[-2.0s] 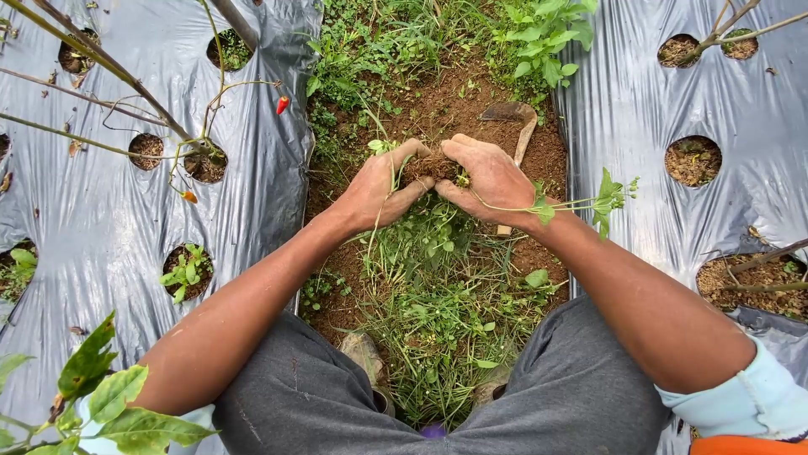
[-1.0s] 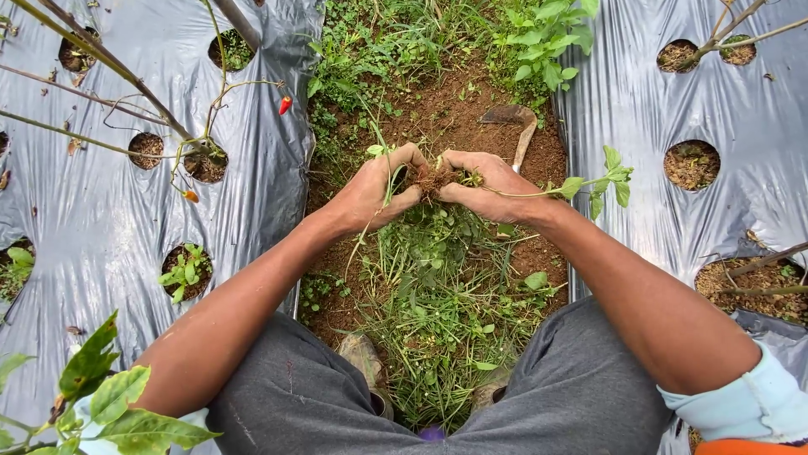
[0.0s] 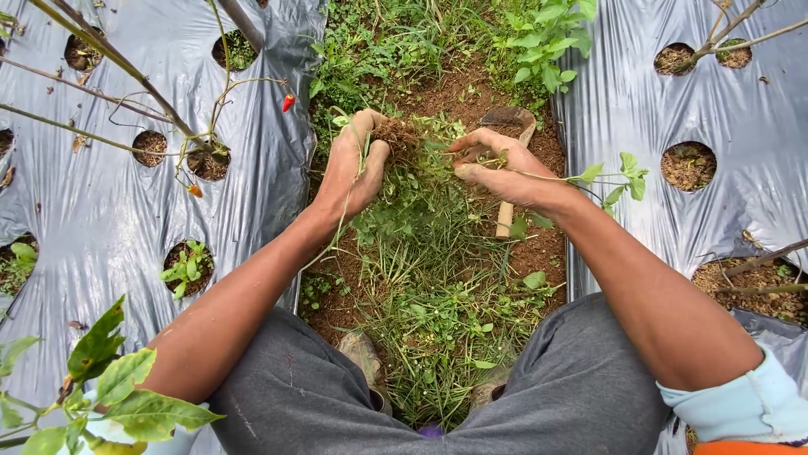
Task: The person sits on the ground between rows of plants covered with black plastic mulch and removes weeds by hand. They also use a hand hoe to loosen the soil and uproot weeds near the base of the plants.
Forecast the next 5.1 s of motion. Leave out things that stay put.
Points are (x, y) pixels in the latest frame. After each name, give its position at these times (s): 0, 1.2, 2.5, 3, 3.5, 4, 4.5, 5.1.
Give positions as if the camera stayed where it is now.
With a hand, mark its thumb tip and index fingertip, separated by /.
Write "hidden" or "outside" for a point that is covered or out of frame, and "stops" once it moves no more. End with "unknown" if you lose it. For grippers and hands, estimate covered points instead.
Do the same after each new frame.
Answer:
bunch of uprooted weeds with soil-covered roots: (410, 177) (383, 174) (412, 203) (403, 199) (393, 186) (358, 196) (354, 194) (393, 170)
left hand: (376, 147)/(389, 131) (339, 110)/(354, 112) (407, 195)/(408, 166) (389, 173)/(378, 150) (373, 161)/(359, 133) (324, 177)/(349, 150) (361, 163)/(349, 132) (378, 148)/(374, 127)
right hand: (460, 171)/(455, 147) (454, 218)/(429, 173) (439, 181)/(423, 173) (439, 166)/(429, 153) (518, 104)/(509, 99) (621, 64)/(619, 60) (606, 64)/(602, 61) (438, 167)/(443, 129)

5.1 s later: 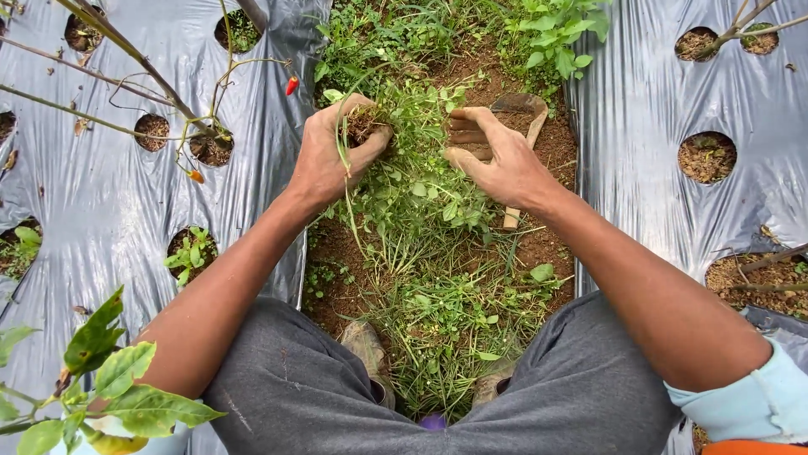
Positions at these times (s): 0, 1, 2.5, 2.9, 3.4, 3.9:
bunch of uprooted weeds with soil-covered roots: (401, 158) (454, 142) (427, 155) (395, 116) (425, 149) (405, 171)
left hand: (386, 134)/(382, 113) (392, 139)/(401, 122) (386, 126)/(360, 94) (328, 101)/(317, 75) (408, 135)/(417, 109) (353, 143)/(365, 118)
right hand: (448, 155)/(453, 116) (555, 65)/(576, 42) (468, 141)/(471, 152) (500, 153)/(521, 119) (447, 167)/(447, 121) (417, 140)/(424, 141)

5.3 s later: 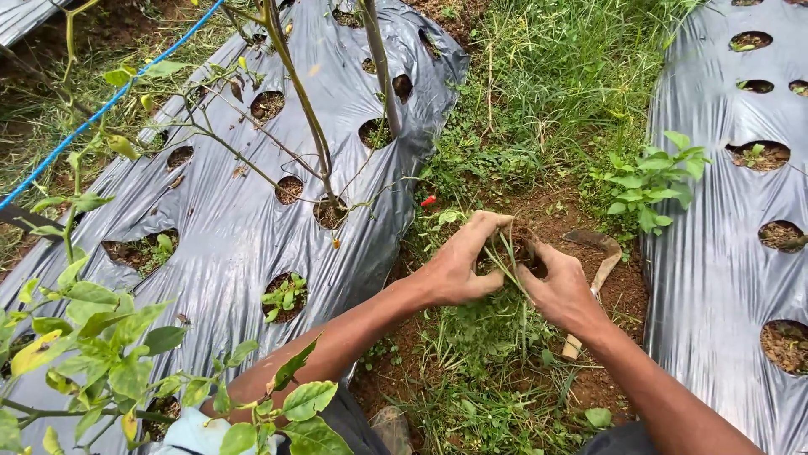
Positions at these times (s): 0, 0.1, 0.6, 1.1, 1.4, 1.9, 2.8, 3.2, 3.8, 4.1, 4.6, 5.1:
bunch of uprooted weeds with soil-covered roots: (502, 284) (500, 287) (498, 299) (489, 305) (495, 302) (491, 303) (496, 295) (494, 300) (490, 296) (495, 288) (491, 286) (502, 277)
left hand: (496, 274)/(511, 227) (495, 268)/(507, 223) (502, 274)/(490, 238) (494, 281)/(507, 254) (486, 279)/(506, 259) (491, 288)/(504, 282) (489, 270)/(497, 257) (510, 273)/(508, 264) (477, 261)/(492, 264) (471, 246)/(487, 245) (498, 240)/(500, 229) (487, 234)/(481, 216)
right hand: (525, 273)/(519, 257) (515, 274)/(516, 252) (514, 272)/(529, 257) (533, 280)/(534, 220) (527, 275)/(525, 268) (516, 285)/(522, 292) (524, 276)/(532, 276) (530, 278)/(523, 269) (534, 289)/(513, 279) (546, 272)/(532, 259) (514, 295)/(517, 261) (535, 265)/(533, 252)

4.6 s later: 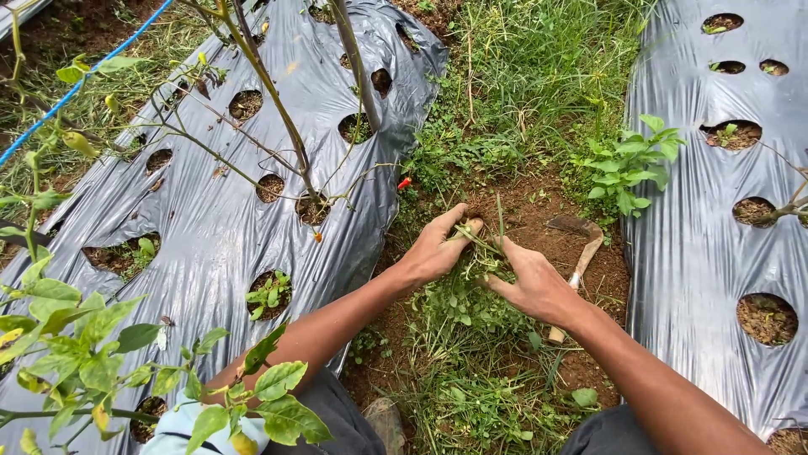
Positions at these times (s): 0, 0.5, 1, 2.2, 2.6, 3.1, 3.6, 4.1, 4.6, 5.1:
bunch of uprooted weeds with soil-covered roots: (471, 272) (481, 263) (479, 269) (483, 287) (475, 280) (479, 280) (476, 277) (485, 282) (496, 276) (495, 279)
left hand: (475, 226)/(477, 215) (464, 221)/(458, 204) (461, 231)/(462, 215) (460, 244)/(489, 242) (426, 225)/(431, 203) (469, 262)/(487, 243) (462, 270)/(489, 240) (470, 265)/(480, 243) (474, 257)/(474, 251) (482, 257)/(475, 225)
right hand: (494, 280)/(496, 246) (512, 248)/(510, 236) (510, 256)/(498, 245) (517, 276)/(499, 259) (533, 264)/(517, 235) (510, 275)/(499, 254) (490, 265)/(497, 253) (504, 257)/(505, 250) (529, 236)/(531, 234) (518, 250)/(522, 242)

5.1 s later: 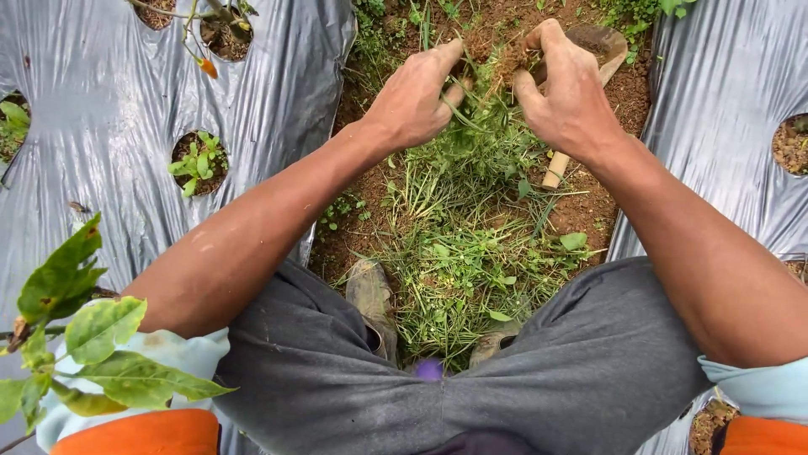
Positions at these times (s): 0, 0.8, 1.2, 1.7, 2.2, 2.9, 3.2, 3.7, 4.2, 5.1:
hand hoe with wooden handle: (603, 76) (603, 76) (603, 76) (603, 76) (603, 76) (603, 76) (603, 76) (603, 76) (603, 76) outside
bunch of uprooted weeds with soil-covered roots: (486, 116) (487, 87) (469, 103) (470, 117) (471, 118) (469, 106) (462, 110) (469, 113) stops
left hand: (470, 87)/(461, 39) (410, 37)/(412, 10) (465, 73)/(462, 66) (462, 106)/(473, 66) (446, 101)/(459, 101) (406, 121)/(405, 133) (409, 114)/(411, 126) (400, 84)/(405, 91) (368, 106)/(381, 97) (438, 150)/(418, 132)
right hand: (521, 71)/(527, 58) (550, 59)/(552, 56) (479, 87)/(484, 70) (480, 109)/(484, 109) (487, 122)/(477, 113) (468, 164)/(457, 158) (491, 123)/(484, 114) (530, 56)/(527, 64) (633, 111)/(638, 106) (535, 37)/(545, 35)

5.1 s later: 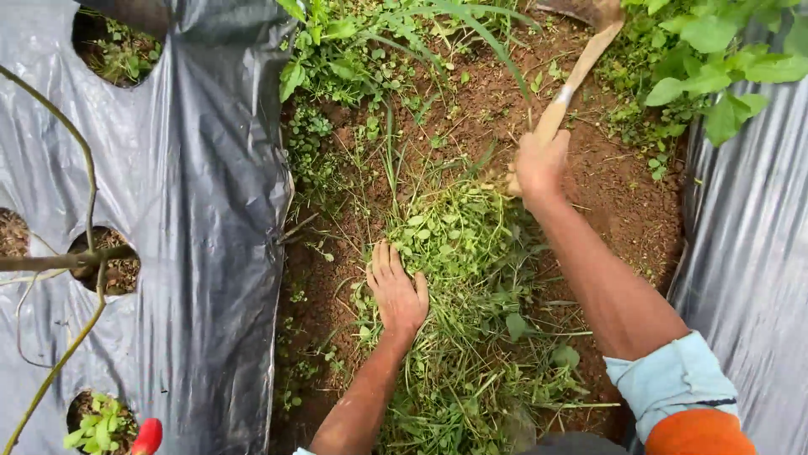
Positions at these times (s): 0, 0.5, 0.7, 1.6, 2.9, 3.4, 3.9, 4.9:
hand hoe with wooden handle: (572, 83) (526, 93) (561, 67) (470, 161) (420, 27) (403, 20) (478, 40) (413, 119)
right hand: (529, 144)/(541, 136) (494, 170)/(499, 162) (513, 134)/(520, 125) (474, 235)/(479, 227) (413, 96)/(428, 57) (396, 89)/(399, 98) (450, 107)/(450, 105) (443, 183)/(447, 193)

